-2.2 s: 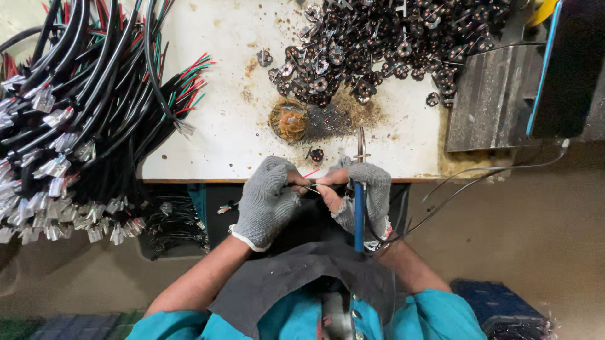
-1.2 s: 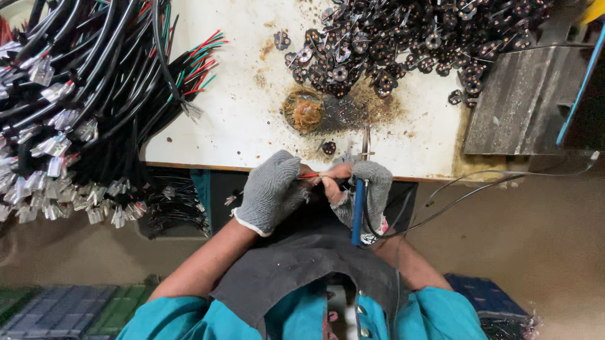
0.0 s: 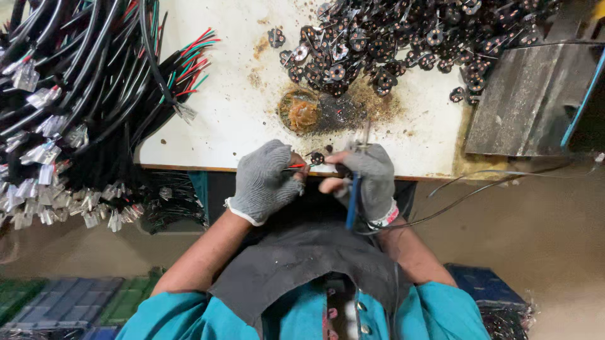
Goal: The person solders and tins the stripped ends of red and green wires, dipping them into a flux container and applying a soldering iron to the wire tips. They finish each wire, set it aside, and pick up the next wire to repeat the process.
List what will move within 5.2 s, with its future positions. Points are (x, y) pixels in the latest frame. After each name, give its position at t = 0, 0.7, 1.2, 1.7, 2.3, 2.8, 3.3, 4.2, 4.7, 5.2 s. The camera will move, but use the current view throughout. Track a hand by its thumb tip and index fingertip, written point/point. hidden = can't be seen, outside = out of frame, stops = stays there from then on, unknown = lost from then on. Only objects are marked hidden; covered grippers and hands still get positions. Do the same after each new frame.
blue-handled soldering iron: (357, 177) (357, 203) (347, 200) (353, 201) (354, 203) (345, 202) (359, 195) (365, 168) (358, 168) (363, 177)
left hand: (303, 170)/(298, 165) (309, 176)/(307, 165) (305, 174)/(304, 164) (307, 174)/(303, 165) (308, 169)/(303, 163) (309, 172)/(303, 165) (309, 170)/(301, 163) (310, 171)/(304, 162) (314, 171)/(306, 162) (314, 185)/(308, 179)
right hand: (325, 182)/(336, 164) (339, 196)/(340, 189) (331, 191)/(338, 197) (334, 195)/(330, 188) (338, 196)/(336, 186) (329, 191)/(341, 203) (338, 188)/(345, 172) (328, 172)/(339, 155) (322, 166)/(343, 156) (321, 179)/(332, 178)

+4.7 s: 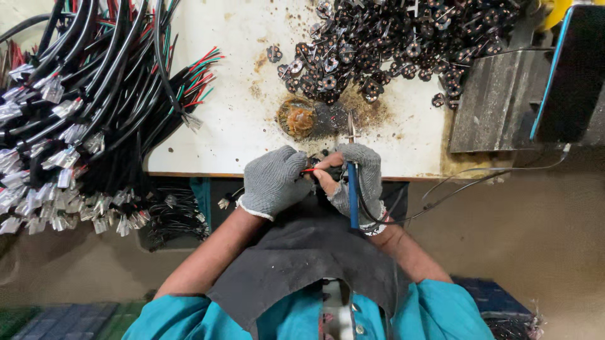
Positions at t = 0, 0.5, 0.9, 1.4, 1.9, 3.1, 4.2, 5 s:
blue-handled soldering iron: (352, 171) (357, 178) (362, 176) (354, 167) (353, 169) (336, 177) (344, 203) (337, 204)
black cable with red and green wires: (284, 177) (281, 188) (265, 184) (246, 134) (242, 137) (276, 178) stops
small black round contact disc: (312, 161) (309, 158) (283, 143) (263, 98) (254, 98) (307, 166) stops
left hand: (311, 176)/(303, 167) (312, 188)/(306, 183) (295, 165)/(282, 167) (278, 124)/(268, 123) (274, 128)/(263, 130) (301, 174)/(296, 168) (304, 171)/(297, 170) (306, 169)/(300, 169)
right hand: (319, 170)/(338, 159) (318, 181)/(328, 181) (327, 171)/(336, 170) (328, 157)/(332, 154) (327, 159)/(330, 155) (309, 177)/(319, 166) (329, 200)/(330, 190) (322, 197)/(330, 205)

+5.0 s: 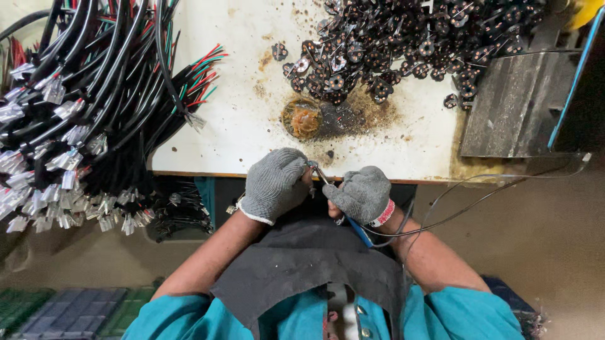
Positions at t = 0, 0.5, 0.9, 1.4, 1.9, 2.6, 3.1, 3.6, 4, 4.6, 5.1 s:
blue-handled soldering iron: (342, 204) (347, 206) (346, 205) (346, 206) (349, 206) (348, 206) (354, 198) (349, 175) (398, 156) (392, 150) (372, 162)
small black round contact disc: hidden hidden hidden hidden hidden hidden hidden hidden hidden (351, 142) (336, 158)
right hand: (327, 197)/(335, 205) (330, 197)/(332, 199) (332, 196)/(330, 194) (330, 197)/(334, 201) (335, 196)/(333, 191) (335, 199)/(331, 193) (341, 192)/(341, 182) (326, 175)/(324, 164) (359, 140)/(383, 133) (361, 136)/(390, 124) (350, 151)/(352, 148)

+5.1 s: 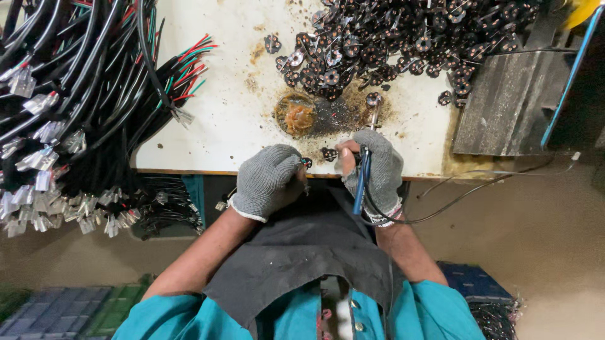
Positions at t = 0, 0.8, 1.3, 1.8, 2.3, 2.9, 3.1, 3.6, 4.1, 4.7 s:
blue-handled soldering iron: (366, 159) (341, 178) (351, 171) (341, 179) (363, 173) (340, 172) (360, 173) (353, 188) (367, 189) (363, 191)
black cable with red and green wires: (273, 178) (274, 178) (274, 177) (273, 177) (232, 77) outside stops
black cable with red and green wires: (144, 42) (144, 42) (144, 42) (144, 42) (144, 42) (83, 48) (226, 158) (286, 200) (286, 193) (287, 194)
left hand: (303, 168)/(298, 166) (303, 167)/(298, 166) (304, 167)/(298, 163) (305, 172)/(299, 166) (276, 76)/(267, 51) (101, 66)/(98, 50) (231, 158)/(230, 150) (293, 213)/(295, 185) (309, 198)/(300, 192) (308, 202)/(306, 197)
right hand: (344, 147)/(346, 144) (329, 168)/(322, 160) (322, 163)/(325, 156) (310, 176)/(311, 156) (316, 171)/(334, 142) (325, 165)/(327, 161) (324, 173)/(332, 149) (315, 193)/(319, 189) (324, 189)/(326, 187) (318, 203)/(321, 196)

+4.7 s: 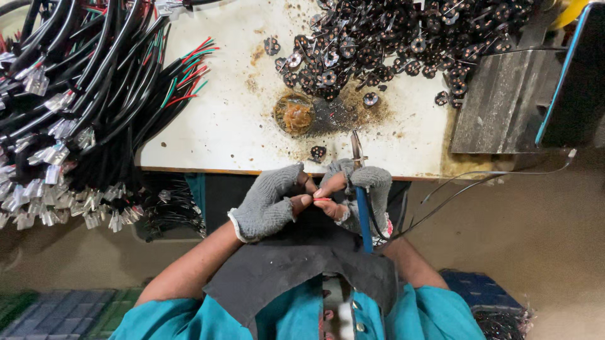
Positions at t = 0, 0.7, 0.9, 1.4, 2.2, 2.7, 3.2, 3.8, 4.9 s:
blue-handled soldering iron: (361, 191) (360, 188) (357, 189) (349, 173) (338, 174) (346, 192) (349, 200) (348, 200) (340, 203)
black cable with red and green wires: (286, 194) (279, 187) (278, 190) (247, 143) (273, 173) stops
small black round contact disc: (318, 152) (318, 152) (318, 152) (316, 151) (310, 161) (310, 156) stops
left hand: (307, 200)/(305, 196) (307, 187)/(298, 181) (298, 181)/(291, 176) (278, 132)/(266, 132) (298, 169)/(294, 164) (303, 169)/(299, 162) (302, 169)/(294, 164) stops
right hand: (317, 202)/(320, 196) (318, 183)/(320, 182) (321, 181)/(329, 176) (331, 164)/(327, 158) (309, 169)/(318, 159) (326, 202)/(334, 171) (333, 193)/(332, 184) (333, 193)/(331, 183) (321, 190)/(332, 203)

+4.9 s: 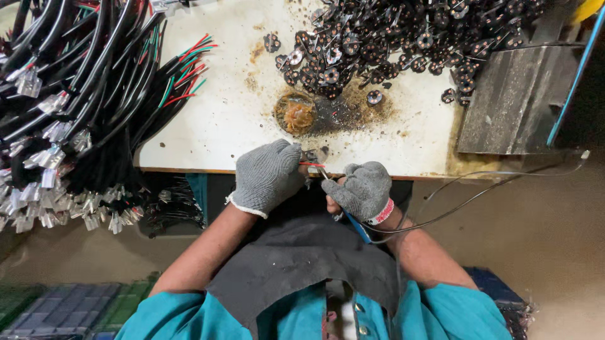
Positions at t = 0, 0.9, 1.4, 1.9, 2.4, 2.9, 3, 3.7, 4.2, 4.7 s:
blue-handled soldering iron: (343, 202) (344, 204) (344, 203) (378, 178) (354, 203) (348, 209) (358, 210) (363, 191) (364, 191) (362, 180)
black cable with red and green wires: (277, 171) (278, 172) (278, 173) (278, 171) (276, 172) (277, 173) (277, 173) (280, 190) stops
small black round contact disc: (308, 156) (309, 156) (310, 157) (310, 157) (310, 157) (310, 158) (309, 158) (299, 157) (301, 163) (292, 156)
left hand: (305, 166)/(294, 162) (305, 165)/(294, 162) (305, 166)/(294, 163) (305, 163)/(295, 161) (305, 165)/(296, 163) (306, 166)/(297, 163) (306, 166)/(299, 162) (303, 185)/(301, 186) (300, 199)/(301, 193) (310, 193)/(301, 188)
right hand: (324, 189)/(335, 202) (326, 192)/(336, 202) (329, 198)/(327, 199) (357, 186)/(360, 175) (339, 201)/(340, 188) (334, 202)/(331, 195) (340, 192)/(341, 188) (320, 189)/(325, 182) (324, 181)/(328, 185) (326, 183)/(327, 183)

